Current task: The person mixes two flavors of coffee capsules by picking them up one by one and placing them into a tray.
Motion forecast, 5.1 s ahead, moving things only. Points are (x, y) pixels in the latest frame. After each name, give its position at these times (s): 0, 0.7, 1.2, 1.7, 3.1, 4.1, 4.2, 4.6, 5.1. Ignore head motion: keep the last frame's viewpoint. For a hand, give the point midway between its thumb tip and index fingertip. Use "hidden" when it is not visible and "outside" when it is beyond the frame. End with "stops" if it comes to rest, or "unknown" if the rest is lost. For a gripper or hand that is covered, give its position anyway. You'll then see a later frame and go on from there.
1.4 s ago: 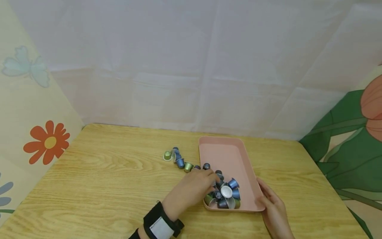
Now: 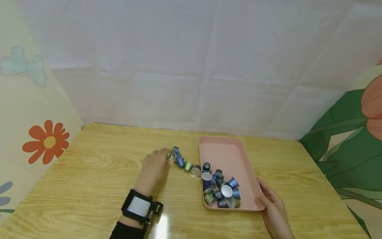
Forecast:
green coffee capsule: (169, 155) (166, 162) (170, 158) (181, 157) (224, 188) (221, 190) stops
left hand: (177, 156) (170, 162) (177, 161) (188, 158) (232, 187) (221, 175) (218, 172) (204, 166) (198, 166)

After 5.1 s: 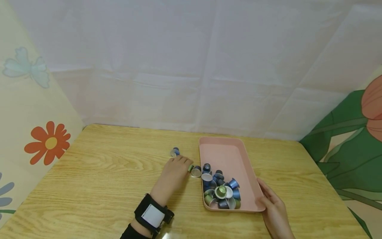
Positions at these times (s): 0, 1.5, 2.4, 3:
green coffee capsule: (190, 168) (195, 159) (207, 157) (205, 160)
left hand: (198, 167) (204, 160) (216, 159) (211, 154)

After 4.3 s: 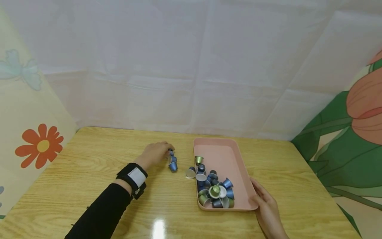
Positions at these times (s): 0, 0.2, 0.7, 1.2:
blue coffee capsule: (171, 153) (170, 153) (169, 150) (176, 146)

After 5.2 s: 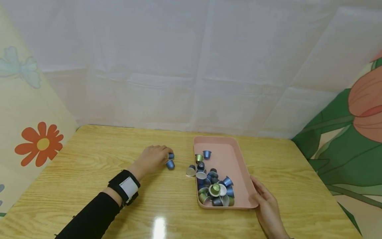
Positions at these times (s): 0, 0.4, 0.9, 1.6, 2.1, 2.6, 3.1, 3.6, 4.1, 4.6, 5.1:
blue coffee capsule: (171, 157) (170, 156) (173, 153) (195, 155) (207, 161) stops
left hand: (178, 157) (177, 157) (182, 154) (203, 155) (215, 162) (216, 162) (206, 162) (196, 163) (184, 164) (181, 169) (181, 170)

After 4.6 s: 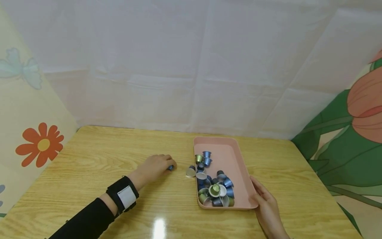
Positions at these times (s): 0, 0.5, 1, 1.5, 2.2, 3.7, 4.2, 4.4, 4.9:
blue coffee capsule: (171, 167) (170, 167) (174, 166) (184, 162) (206, 165) (211, 171) stops
left hand: (181, 169) (181, 170) (185, 168) (195, 164) (218, 168) (221, 168) (208, 164) (205, 163) (200, 167)

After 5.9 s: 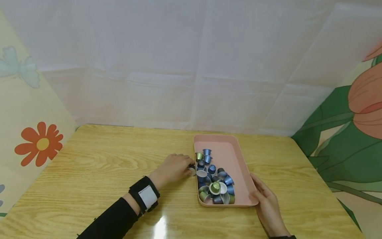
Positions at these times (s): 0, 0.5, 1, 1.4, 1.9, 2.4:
dark blue coffee capsule: (192, 169) (189, 164) (197, 160) (209, 165) (222, 174) (224, 174)
left hand: (201, 168) (200, 165) (207, 160) (218, 165) (231, 172) (232, 173)

